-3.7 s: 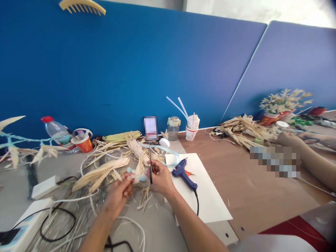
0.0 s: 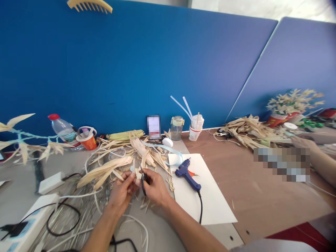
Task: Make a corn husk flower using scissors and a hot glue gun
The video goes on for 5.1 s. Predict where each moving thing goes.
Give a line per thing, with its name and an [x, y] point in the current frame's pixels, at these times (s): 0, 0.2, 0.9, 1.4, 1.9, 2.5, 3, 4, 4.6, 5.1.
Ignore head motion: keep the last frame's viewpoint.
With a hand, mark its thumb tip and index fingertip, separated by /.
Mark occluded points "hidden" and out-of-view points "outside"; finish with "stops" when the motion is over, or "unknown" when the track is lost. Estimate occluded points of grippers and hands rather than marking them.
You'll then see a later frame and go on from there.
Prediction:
black-handled scissors: [143, 181] [141, 182] [142, 181] [149, 174] [156, 176] [154, 173] [160, 169] stops
small corn husk flower piece: [137, 174] [136, 174] [136, 174] [133, 170] [136, 170] [135, 170] [140, 174] [141, 177] [144, 175] [145, 174]
left hand: [137, 173]/[134, 177] [137, 174]/[134, 176] [138, 174]/[134, 176] [135, 173]/[135, 176] [136, 173]/[135, 174] [136, 174]/[134, 174] [142, 176]/[141, 179] [150, 186]/[148, 184] [142, 177]/[141, 180] [143, 178]/[142, 181]
right hand: [140, 181]/[137, 181] [139, 184]/[138, 186] [140, 183]/[138, 186] [146, 175]/[146, 175] [158, 178]/[159, 161] [157, 173]/[158, 160] [142, 175]/[140, 173] [143, 178]/[144, 183] [146, 171]/[144, 174] [144, 176]/[142, 170]

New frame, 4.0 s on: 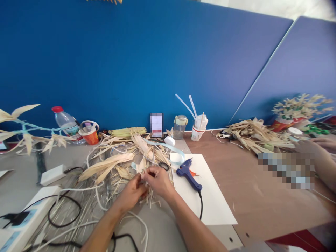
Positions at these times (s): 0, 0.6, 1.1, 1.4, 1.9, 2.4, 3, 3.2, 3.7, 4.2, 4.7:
left hand: [151, 184]/[149, 181] [143, 174]/[142, 177] [145, 175]/[143, 178] [146, 176]/[145, 180] [146, 177]/[145, 180] [140, 176]/[140, 176] [140, 177]/[142, 177] [141, 177]/[142, 177] [143, 176]/[143, 176] [137, 171]/[136, 172] [139, 174]/[141, 175]
right hand: [144, 176]/[145, 180] [148, 168]/[145, 172] [146, 173]/[144, 167] [145, 174]/[143, 164] [146, 174]/[143, 164] [143, 175]/[142, 177] [142, 176]/[143, 177] [142, 175]/[144, 177] [142, 175]/[145, 178] [146, 171]/[147, 171] [144, 167]/[145, 175]

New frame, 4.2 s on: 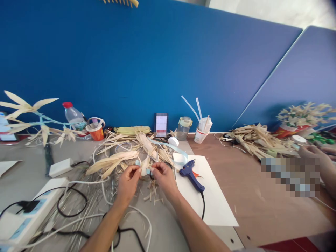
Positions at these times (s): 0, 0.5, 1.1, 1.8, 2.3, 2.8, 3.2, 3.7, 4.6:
small corn husk flower piece: [145, 168] [147, 167] [147, 167] [141, 166] [138, 165] stops
blue hot glue gun: [190, 174] [190, 174] [190, 174] [190, 174] [188, 172] [200, 165] [214, 157] [162, 166] [158, 170]
light blue ribbon: [178, 150] [178, 150] [178, 150] [178, 150] [178, 150] [183, 157] [187, 163] stops
left hand: [142, 169]/[141, 170] [144, 171]/[145, 172] [145, 171]/[144, 170] [138, 167]/[138, 166] [135, 166]/[136, 165] stops
right hand: [151, 169]/[151, 168] [150, 165]/[150, 172] [151, 166]/[149, 171] [179, 164]/[179, 167] [190, 183]/[193, 175] unknown

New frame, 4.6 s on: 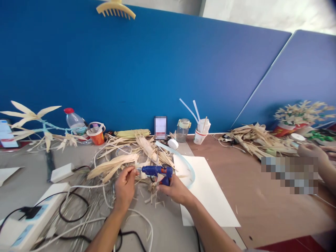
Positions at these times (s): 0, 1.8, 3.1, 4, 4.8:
blue hot glue gun: [159, 172] [161, 171] [159, 172] [191, 167] hidden
right hand: [159, 188]/[160, 184] [160, 184]/[157, 179] [161, 186]/[159, 182] [192, 175]/[188, 164] [186, 168]/[183, 164]

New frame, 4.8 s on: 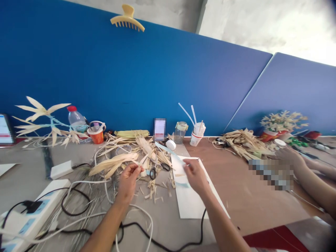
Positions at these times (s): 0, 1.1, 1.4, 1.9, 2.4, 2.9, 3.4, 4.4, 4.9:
small corn husk flower piece: [141, 165] [148, 166] stops
left hand: [141, 167]/[138, 167] [150, 173]/[147, 172] [149, 171]/[146, 172] stops
right hand: [183, 166]/[181, 163] [152, 166]/[152, 170] [155, 163]/[155, 168] [152, 165]/[151, 169] stops

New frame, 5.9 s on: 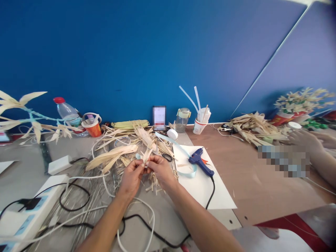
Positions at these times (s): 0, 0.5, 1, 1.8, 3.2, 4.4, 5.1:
right hand: [145, 163]/[146, 163] [144, 164]/[146, 164] [144, 165]/[147, 165] [147, 166]/[145, 167] [153, 159]/[151, 155] [149, 167]/[139, 164] [152, 155]/[152, 161]

